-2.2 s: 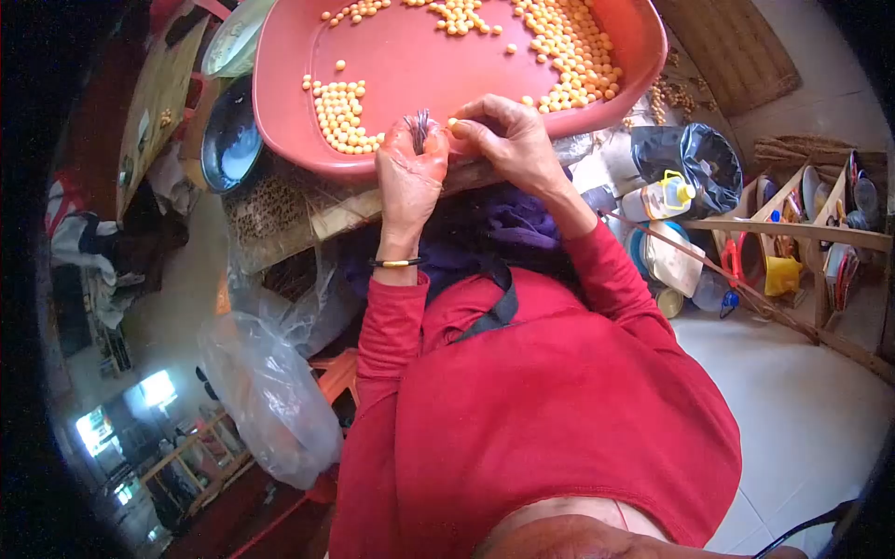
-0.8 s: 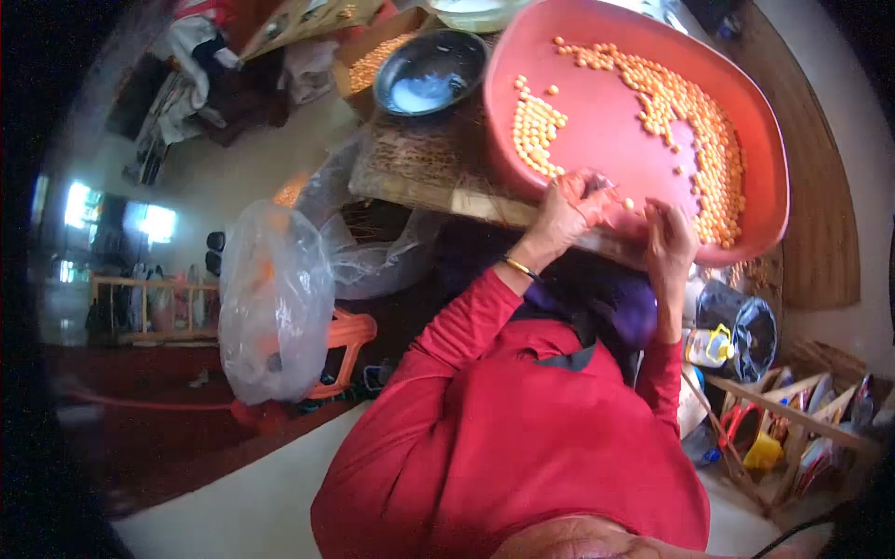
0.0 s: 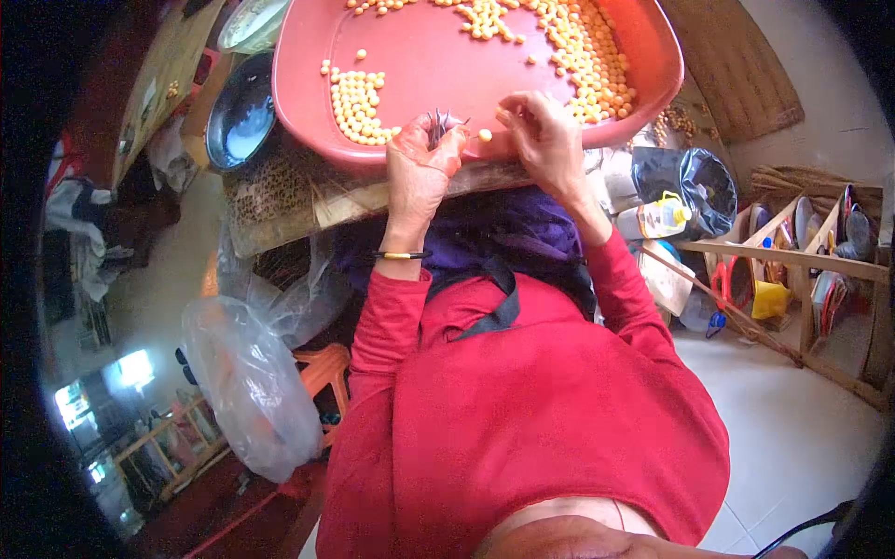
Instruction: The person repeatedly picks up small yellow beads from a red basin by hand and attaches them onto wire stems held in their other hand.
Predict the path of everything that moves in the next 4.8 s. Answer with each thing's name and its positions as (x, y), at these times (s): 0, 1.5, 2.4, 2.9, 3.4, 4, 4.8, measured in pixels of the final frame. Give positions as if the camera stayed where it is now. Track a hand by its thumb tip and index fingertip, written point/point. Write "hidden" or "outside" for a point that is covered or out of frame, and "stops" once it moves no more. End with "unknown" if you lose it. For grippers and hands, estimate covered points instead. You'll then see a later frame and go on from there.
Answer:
bundle of dark wire stems: (438, 131) (428, 139) (410, 129) (412, 132) stops
small yellow bead: (484, 136) hidden hidden (470, 154) (477, 157) (471, 164) (466, 158)
small yellow bead: hidden (459, 132) (458, 142) (469, 139) (476, 142) (469, 149) (461, 143)
small yellow bead: (531, 115) (531, 115) (531, 115) (504, 113) (477, 111) (453, 131) (455, 131)
left hand: (462, 135)/(461, 130) (454, 144)/(451, 136) (429, 138)/(427, 132) (440, 135)/(435, 128) (444, 140)/(447, 135) (445, 139)/(443, 131) (423, 148)/(422, 139)
right hand: (503, 120)/(504, 109) (469, 137)/(466, 130) (466, 151)/(469, 144) (527, 105)/(531, 96) (486, 120)/(484, 116) (462, 135)/(459, 131) (467, 132)/(462, 127)

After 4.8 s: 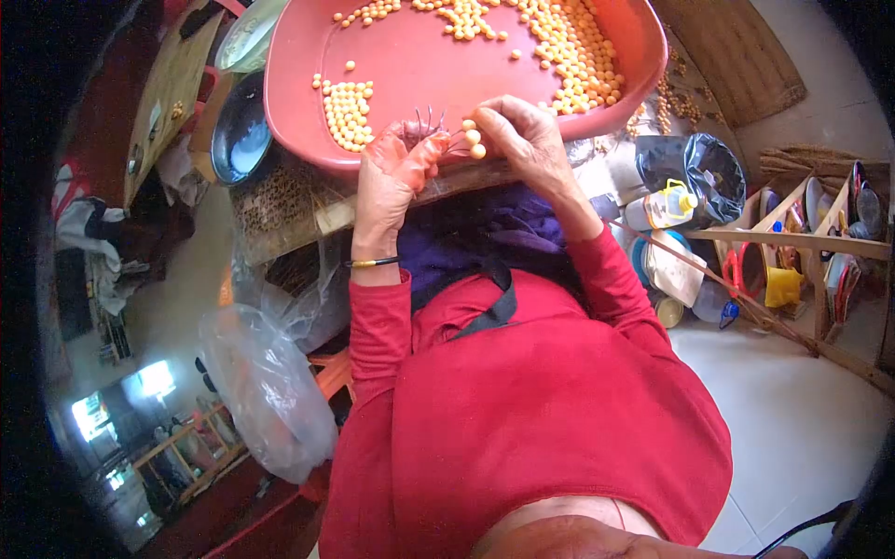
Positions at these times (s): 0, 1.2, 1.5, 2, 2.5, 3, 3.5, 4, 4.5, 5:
small yellow bead: (468, 124) hidden hidden hidden hidden (492, 133) hidden hidden hidden hidden
small yellow bead: hidden hidden hidden hidden (523, 118) (502, 116) (482, 114) (474, 124) (469, 124) (465, 128)
left hand: (437, 144)/(434, 135) (447, 135)/(446, 128) (445, 136)/(443, 128) (448, 130)/(444, 126) (445, 130)/(445, 127) (453, 137)/(453, 135) (459, 141)/(458, 137) unknown
right hand: (478, 126)/(473, 122) (470, 137)/(467, 123) (465, 159)/(462, 145) (470, 151)/(466, 124) (468, 168)/(466, 145) (523, 117)/(527, 113) (493, 119)/(495, 119) (485, 128)/(484, 127) (478, 131)/(479, 132) (476, 131)/(475, 131)

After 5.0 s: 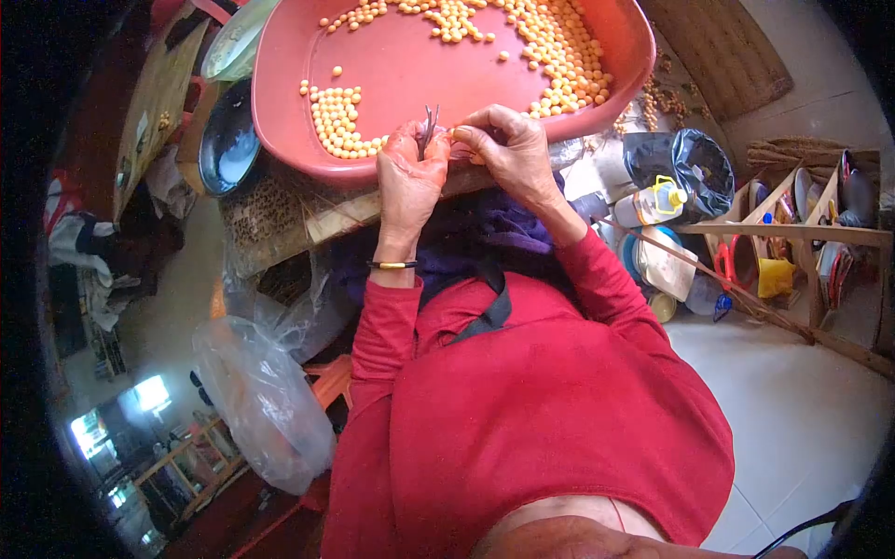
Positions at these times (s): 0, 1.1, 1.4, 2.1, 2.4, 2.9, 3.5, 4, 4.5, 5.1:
bundle of dark wire stems: (428, 133) (417, 128) (427, 130) (429, 131) (425, 131) (423, 133) (412, 128) (418, 129) (425, 132) (459, 120)
small yellow bead: (477, 159) (471, 141) (481, 145) (480, 150) (477, 151) (475, 155) (471, 160) (470, 158) hidden hidden
small yellow bead: hidden hidden (491, 103) (455, 124) (450, 126) (446, 131) (446, 128) (447, 125) (451, 131) hidden
left hand: (441, 141)/(441, 138) (434, 135)/(437, 137) (442, 133)/(445, 135) (440, 140)/(442, 137) (438, 140)/(439, 140) (439, 140)/(439, 132) (433, 136)/(429, 123) (431, 136)/(436, 130) (437, 137)/(435, 127) (461, 124)/(455, 112)
right hand: (462, 134)/(461, 134) (520, 106)/(521, 98) (499, 111)/(500, 104) (463, 129)/(463, 127) (460, 129)/(458, 128) (457, 136)/(456, 135) (461, 139)/(462, 138) (464, 137)/(464, 132) (468, 120)/(464, 107) (476, 126)/(472, 106)

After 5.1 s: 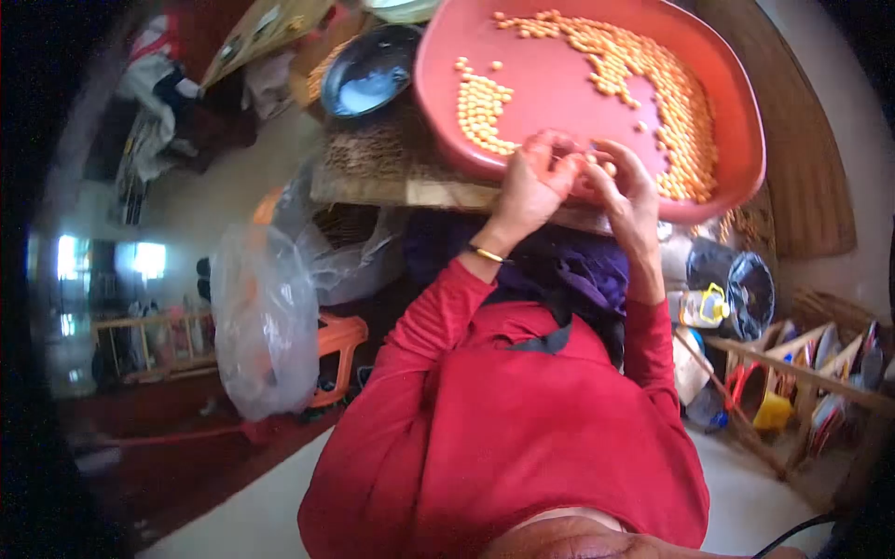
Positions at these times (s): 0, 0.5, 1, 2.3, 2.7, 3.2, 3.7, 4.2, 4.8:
bundle of dark wire stems: (571, 154) (544, 132) (537, 136) (524, 138) (516, 138) (520, 144) (513, 144) stops
small yellow bead: (640, 127) (640, 127) (640, 127) (640, 127) (640, 127) (618, 112) (567, 137) (561, 135) (551, 136)
left hand: (571, 158)/(571, 145) (556, 145)/(555, 134) (540, 146)/(537, 136) (535, 145)/(534, 134) (536, 145)/(535, 133) (539, 153)/(537, 142) (533, 151)/(532, 139) (530, 151)/(529, 140) (526, 152)/(526, 144)
right hand: (587, 167)/(589, 148) (574, 141)/(581, 124) (562, 157)/(563, 141) (549, 168)/(550, 154) (612, 124)/(613, 121) (599, 119)/(599, 112) (561, 151)/(557, 149) (554, 149)/(550, 146) (545, 148)/(543, 144)

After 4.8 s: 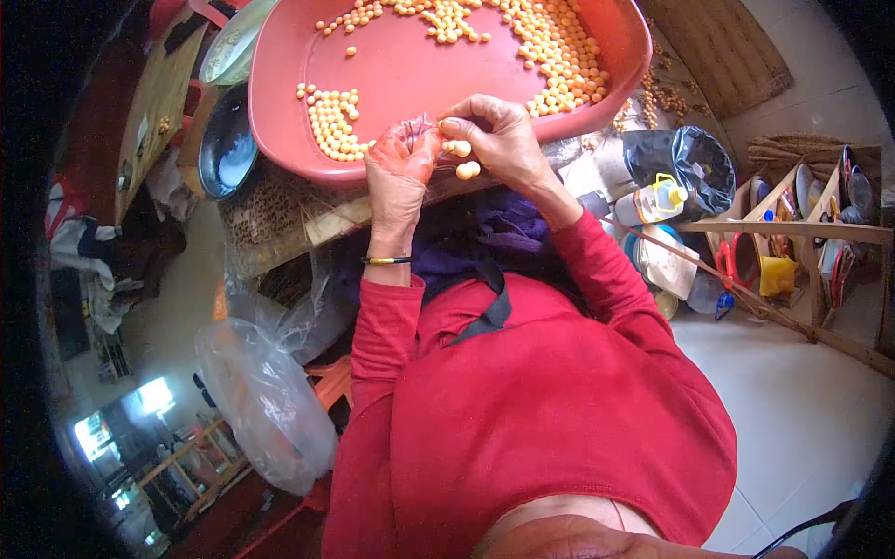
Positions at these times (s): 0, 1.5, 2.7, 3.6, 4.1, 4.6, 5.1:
bundle of dark wire stems: (415, 137) (423, 134) (429, 136) (409, 138) (363, 138) (358, 141) (393, 151)
small yellow bead: (441, 124) (439, 118) (446, 122) (431, 123) (383, 117) (379, 122) (413, 132)
left hand: (434, 141)/(432, 133) (424, 131)/(440, 117) (431, 135)/(449, 123) (414, 136)/(425, 122) (362, 128)/(379, 115) (359, 134)/(375, 123) (390, 141)/(405, 131)
right hand: (449, 129)/(446, 126) (516, 61)/(530, 55) (513, 63)/(506, 68) (663, 104)/(654, 97) (687, 186)/(684, 182) (713, 163)/(713, 152) (707, 144)/(705, 136)

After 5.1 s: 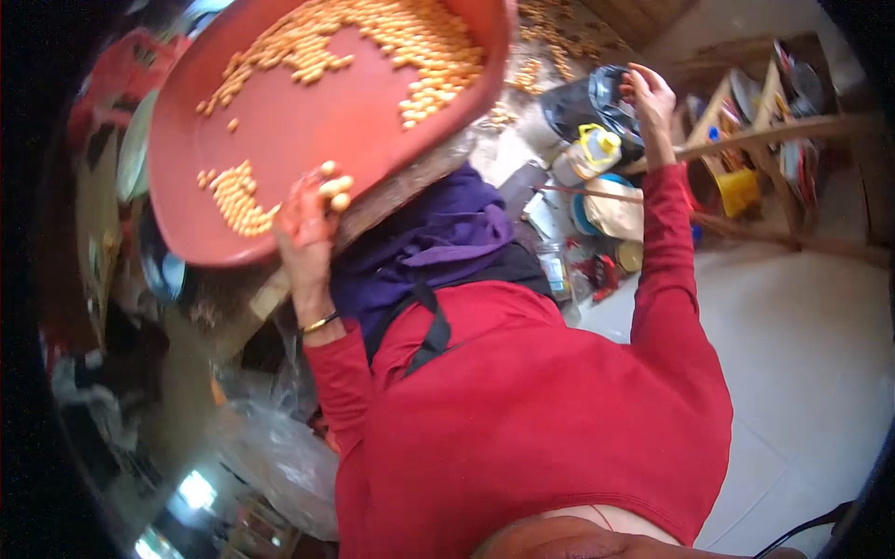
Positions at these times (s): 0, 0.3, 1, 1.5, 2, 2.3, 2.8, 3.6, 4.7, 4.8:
bundle of dark wire stems: (319, 191) (348, 182) (363, 171) (375, 163) (367, 165) (365, 164) (358, 165) (348, 176) (342, 171) (341, 174)
small yellow bead: (329, 168) (355, 158) hidden hidden hidden hidden hidden hidden hidden hidden
small yellow bead: hidden hidden hidden (364, 131) (358, 148) (358, 147) (357, 145) (328, 144) (339, 137) (336, 138)
left hand: (312, 183)/(325, 167) (340, 175)/(356, 160) unknown
right hand: (633, 73)/(629, 66) (573, 60)/(563, 48) (432, 92)/(435, 90) (376, 130)/(378, 127) (375, 132)/(377, 131) (371, 151)/(373, 149) (377, 153)/(371, 143) (378, 157)/(373, 145) (377, 139)/(370, 124) (396, 109)/(386, 88)

